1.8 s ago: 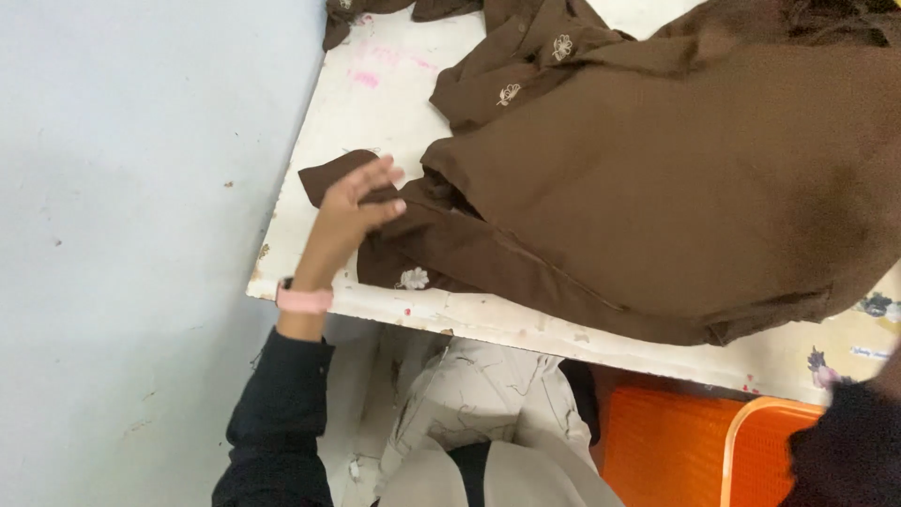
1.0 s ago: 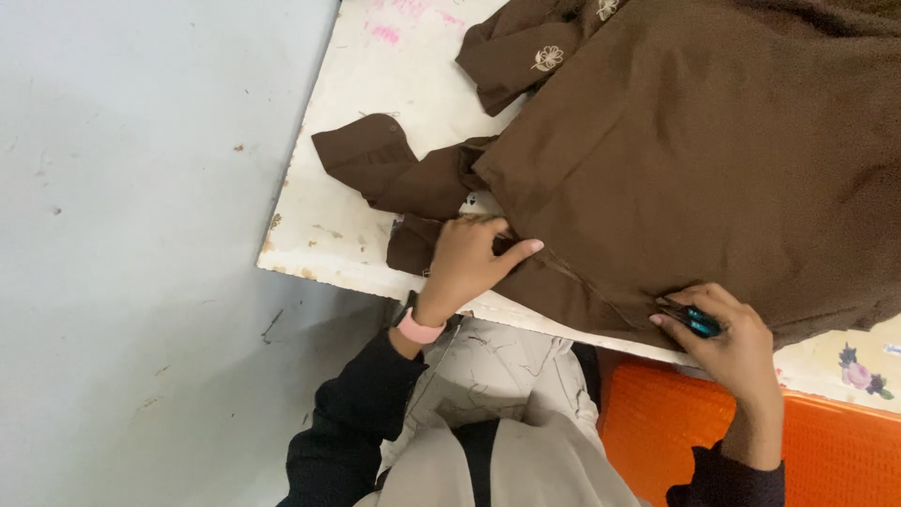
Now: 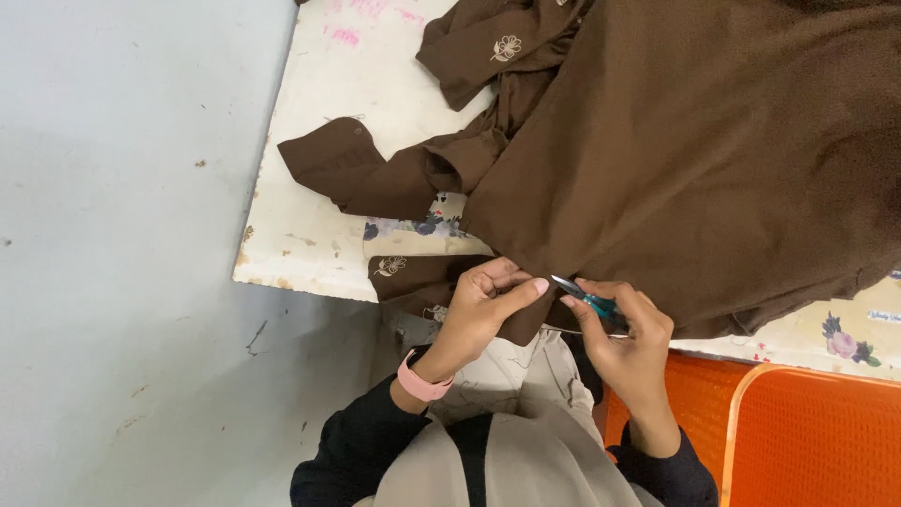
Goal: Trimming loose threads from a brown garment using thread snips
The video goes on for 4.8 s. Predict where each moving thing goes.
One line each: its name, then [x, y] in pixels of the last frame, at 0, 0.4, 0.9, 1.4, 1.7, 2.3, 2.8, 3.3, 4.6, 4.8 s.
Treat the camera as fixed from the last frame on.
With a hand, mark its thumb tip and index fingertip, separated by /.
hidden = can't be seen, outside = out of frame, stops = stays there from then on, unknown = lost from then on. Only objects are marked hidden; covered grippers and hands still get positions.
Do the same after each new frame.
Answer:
teal thread snips: [591, 300] [584, 299] [569, 301] [561, 287] [560, 288] [560, 286] [587, 294] [587, 292] [573, 307] [550, 312]
brown embroidered garment: [676, 169] [667, 168] [665, 170] [673, 173] [673, 173] [664, 174] [654, 179] [651, 186] [644, 187] [638, 190]
left hand: [548, 286]/[542, 282] [538, 290]/[535, 287] [497, 245]/[496, 252] [522, 271]/[525, 274] [524, 274]/[524, 278] [512, 269]/[513, 263] [454, 274]/[459, 272] [491, 301]/[470, 271] [489, 317]/[461, 306] [490, 321]/[456, 310]
right hand: [565, 298]/[579, 290] [561, 298]/[571, 292] [546, 301]/[555, 294] [537, 286]/[552, 273] [536, 286]/[546, 279] [539, 286]/[550, 279] [552, 291]/[555, 284] [560, 294]/[580, 268] [536, 298]/[544, 291] [528, 315]/[537, 296]

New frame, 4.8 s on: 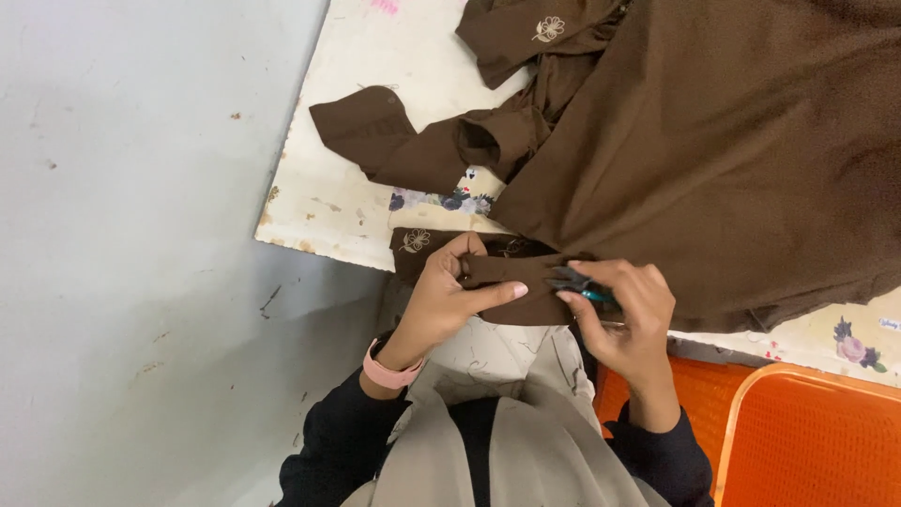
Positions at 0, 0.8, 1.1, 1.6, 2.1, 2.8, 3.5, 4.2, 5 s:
teal thread snips: [584, 289] [561, 299] [586, 296] [573, 293] [591, 295] [570, 304] [550, 303] [542, 306] [575, 306]
left hand: [524, 293]/[489, 281] [527, 308]/[492, 295] [505, 281]/[479, 290] [507, 280]/[480, 291] [493, 274]/[502, 260] [490, 282]/[510, 264] [494, 292]/[513, 256] [495, 301]/[512, 251] [521, 303]/[536, 250]
right hand: [562, 290]/[573, 273] [562, 291]/[560, 288] [566, 298]/[575, 281] [560, 294]/[565, 285] [563, 285]/[567, 280] [552, 304]/[559, 285] [550, 309]/[555, 288] [553, 308]/[550, 294] [530, 306]/[536, 287]

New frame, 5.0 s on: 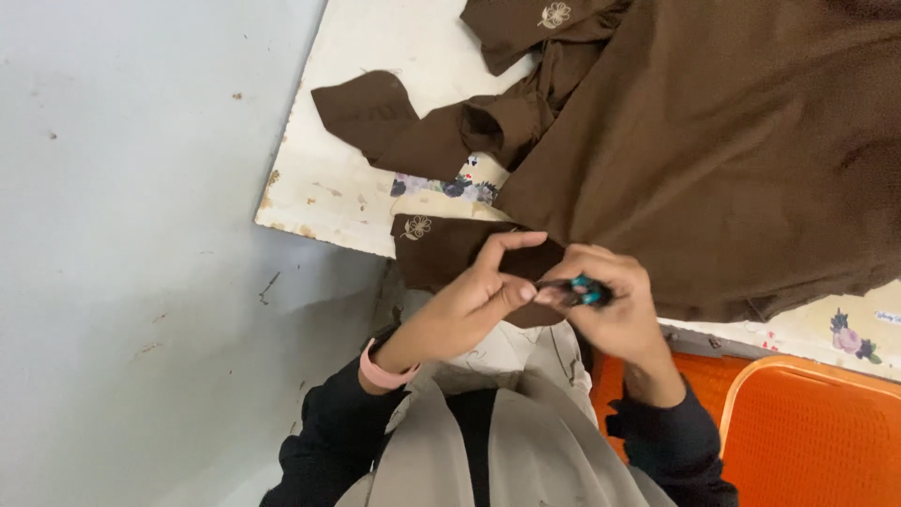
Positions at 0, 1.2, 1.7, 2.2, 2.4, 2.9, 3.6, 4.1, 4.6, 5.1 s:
teal thread snips: [579, 290] [838, 56] [821, 144] [607, 233] [606, 228] [645, 227] [653, 261] [629, 273] [637, 267] [644, 263]
brown embroidered garment: [697, 161] [732, 137] [735, 127] [762, 118] [764, 117] [770, 120] [748, 125] [759, 135] stops
left hand: [525, 285]/[540, 233] [500, 267]/[512, 222] [535, 217]/[500, 232] [561, 231]/[533, 241] [570, 235]/[532, 246] [571, 224]/[536, 237] [504, 205]/[493, 210] [508, 228]/[496, 228] [510, 244]/[494, 241] [554, 263]/[535, 232]
right hand: [533, 290]/[539, 271] [808, 27]/[820, 60] [794, 115]/[825, 118] [615, 231]/[615, 217] [621, 221]/[613, 215] [593, 242]/[628, 176] [619, 256]/[653, 229] [601, 255]/[637, 241] [610, 251]/[651, 245] [596, 253]/[614, 239]

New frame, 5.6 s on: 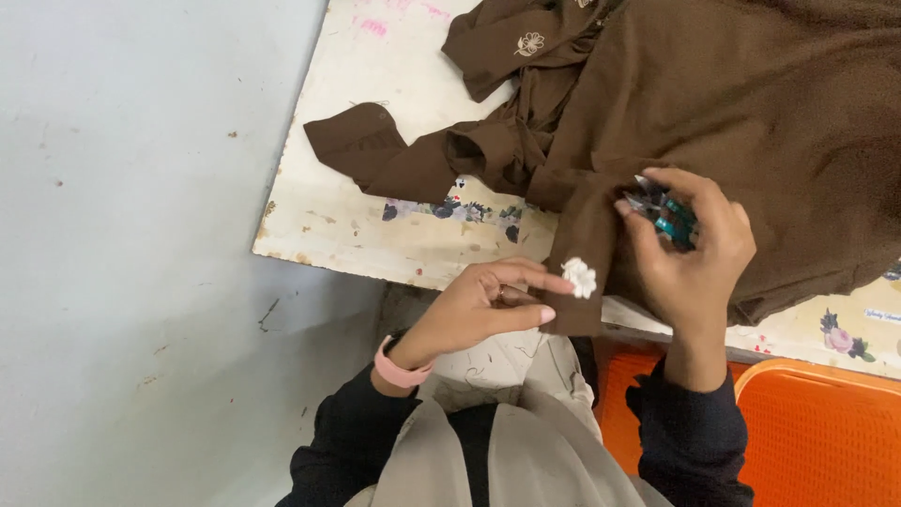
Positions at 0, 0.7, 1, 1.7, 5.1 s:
teal thread snips: [664, 214] [622, 295] [626, 314] [643, 323] [856, 260]
brown embroidered garment: [707, 158] [717, 159] [715, 160] [712, 162] [656, 177]
left hand: [550, 310]/[572, 289] [584, 306]/[588, 252] [577, 306]/[589, 263] [572, 309]/[576, 253] [358, 152]/[362, 169]
right hand: [635, 207]/[651, 188] [621, 290]/[624, 280] [591, 308]/[620, 281] [575, 321]/[613, 280] [829, 226]/[843, 238]

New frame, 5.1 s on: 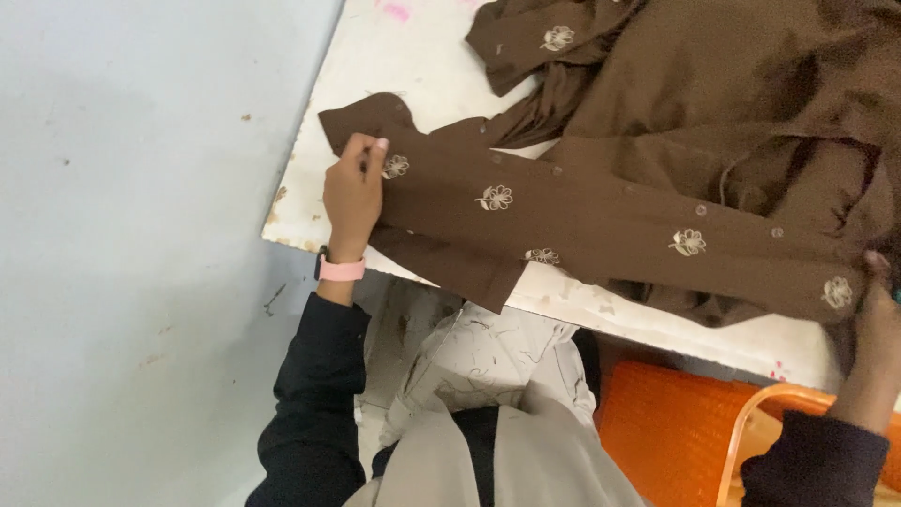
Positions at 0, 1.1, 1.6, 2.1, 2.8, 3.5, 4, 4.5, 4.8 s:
teal thread snips: [895, 293] [868, 301] hidden hidden [650, 186] hidden hidden hidden [836, 287]
brown embroidered garment: [690, 190] [692, 179] [752, 310] [840, 503] hidden hidden hidden hidden hidden
brown embroidered garment: [556, 63] [556, 63] [556, 63] [556, 63] [635, 113] [802, 450] outside [853, 70] [809, 90]
left hand: [381, 143]/[384, 161] [344, 163]/[337, 137] [355, 162]/[353, 142] [371, 182]/[355, 138] [516, 298]/[522, 274] [668, 314]/[724, 261] outside [410, 140]/[438, 101] [480, 202]/[503, 153]
right hand: [870, 256]/[883, 268] [812, 278]/[847, 270] unknown

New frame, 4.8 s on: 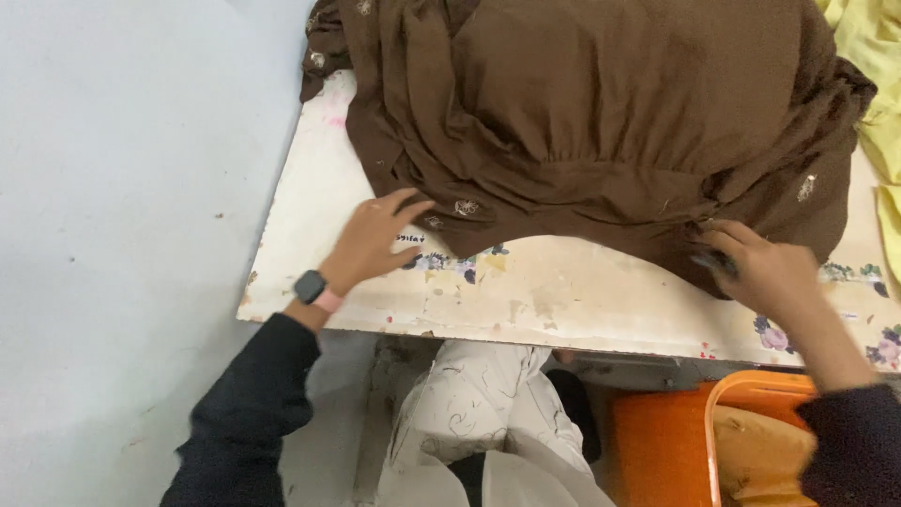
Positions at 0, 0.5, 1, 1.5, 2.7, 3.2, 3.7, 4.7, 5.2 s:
teal thread snips: [715, 261] [663, 305] [665, 307] [665, 309] [663, 346] [673, 348] [672, 350] [676, 349] [680, 349]
brown embroidered garment: [612, 120] [578, 160] [577, 162] [568, 159] [556, 188] [567, 191] [555, 192] [563, 227] [565, 242]
left hand: [422, 248]/[432, 206] [395, 292]/[403, 280] [524, 216]/[520, 199] [512, 197]/[506, 203] [412, 185]/[417, 193] [380, 158]/[370, 137] [470, 218]/[469, 225] [390, 191]/[385, 167] [407, 126]/[357, 112]
right hand: [713, 268]/[705, 244] [636, 304]/[639, 292] [635, 297]/[637, 294] [637, 302]/[639, 299] [633, 336]/[635, 339] [641, 337]/[646, 341] stops

